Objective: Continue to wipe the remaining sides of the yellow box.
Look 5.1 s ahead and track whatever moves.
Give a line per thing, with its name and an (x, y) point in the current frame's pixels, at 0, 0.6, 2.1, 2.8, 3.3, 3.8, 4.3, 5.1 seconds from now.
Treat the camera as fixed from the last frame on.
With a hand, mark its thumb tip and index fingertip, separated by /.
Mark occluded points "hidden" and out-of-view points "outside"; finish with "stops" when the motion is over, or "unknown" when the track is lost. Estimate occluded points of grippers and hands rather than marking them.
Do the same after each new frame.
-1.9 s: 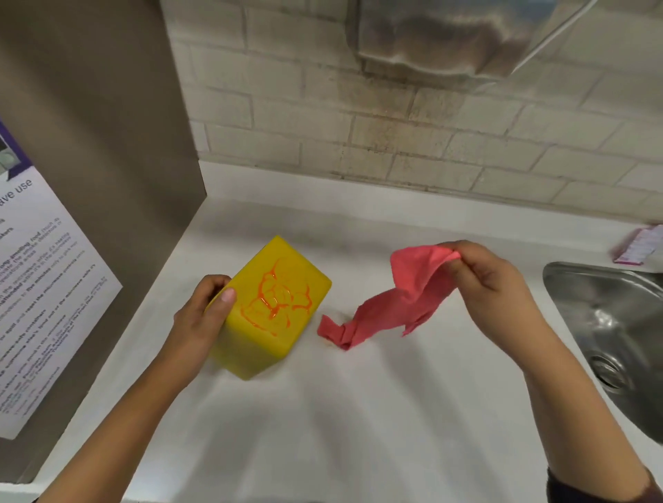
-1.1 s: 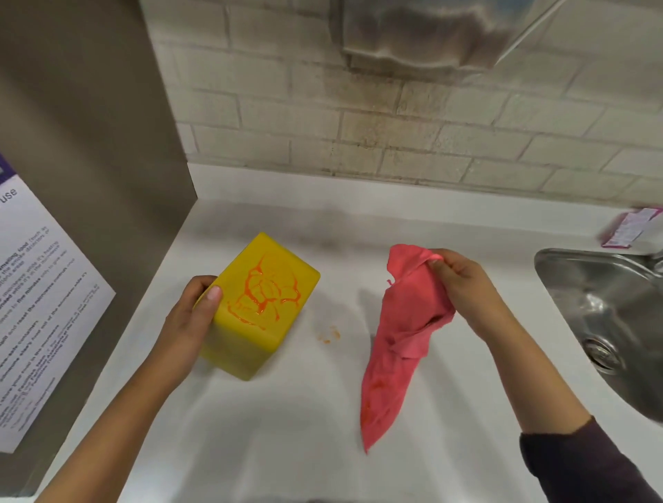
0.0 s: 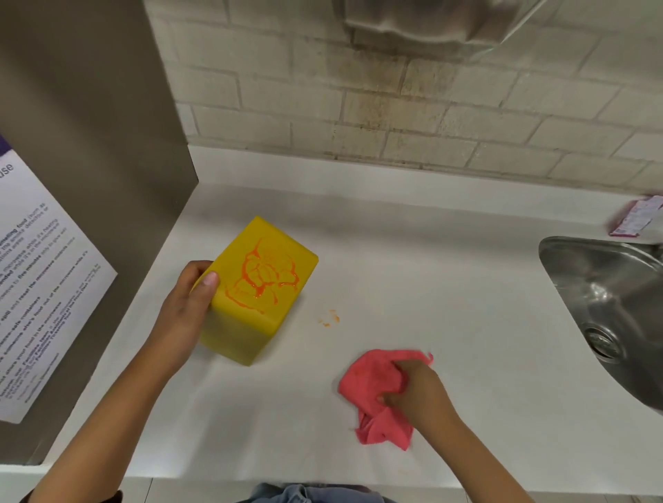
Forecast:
yellow tissue box: (255, 291) (260, 313) (246, 311) (241, 312) (241, 311) (240, 312) (236, 310) (252, 300)
pink-red cleaning rag: (379, 394) (356, 275) (292, 284) (279, 268) (280, 278) (277, 286) (270, 294) (275, 347)
left hand: (209, 274)/(228, 273) (228, 298)/(235, 291) (222, 293)/(234, 286) (220, 290)/(232, 284) (227, 291)/(237, 285) (224, 289)/(235, 286) (222, 287)/(234, 286) (218, 285)/(234, 288)
right hand: (379, 396)/(385, 364) (352, 278)/(375, 241) (293, 285)/(278, 264) (279, 266)/(265, 250) (283, 268)/(265, 257) (278, 276)/(260, 265) (271, 279)/(251, 266) (280, 350)/(254, 360)

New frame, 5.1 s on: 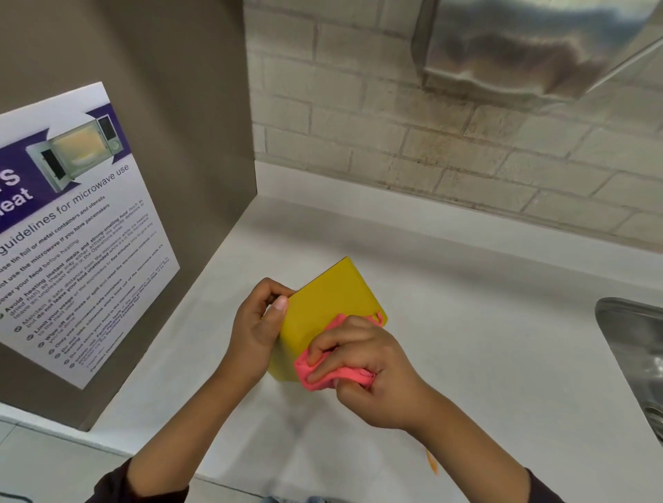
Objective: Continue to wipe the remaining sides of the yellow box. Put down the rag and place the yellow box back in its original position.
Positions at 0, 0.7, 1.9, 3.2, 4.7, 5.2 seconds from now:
yellow tissue box: (321, 316) (321, 326) (286, 319) (400, 359) (287, 281) (308, 227)
pink-red cleaning rag: (334, 365) (396, 399) (419, 406) outside hidden hidden
left hand: (286, 296)/(295, 300) (282, 310)/(286, 304) (344, 338)/(341, 331) (536, 382)/(541, 387) (258, 299)/(249, 266) (287, 237)/(277, 216)
right hand: (334, 369)/(309, 373) (407, 361)/(388, 354) (439, 384)/(418, 377) (643, 441)/(630, 420) (315, 319)/(321, 287) (333, 252)/(337, 232)

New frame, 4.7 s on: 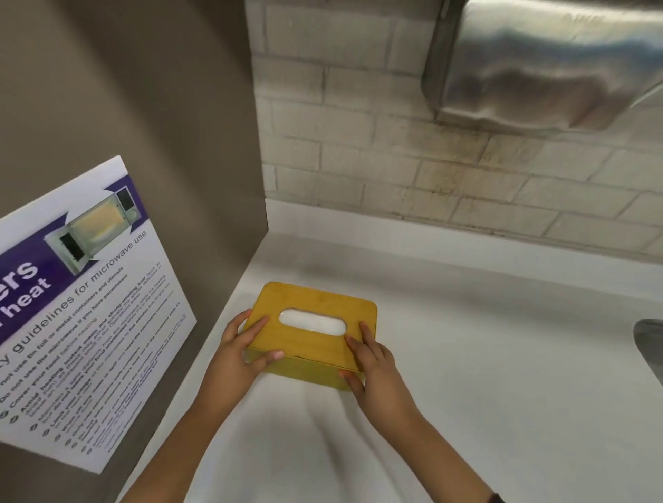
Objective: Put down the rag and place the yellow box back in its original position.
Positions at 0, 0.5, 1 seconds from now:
yellow tissue box: (312, 334) (327, 269) (329, 250)
left hand: (280, 352)/(269, 315) (304, 278)/(292, 256) (307, 257)/(294, 239)
right hand: (342, 370)/(345, 333) (353, 292)/(355, 269) (352, 274)/(357, 251)

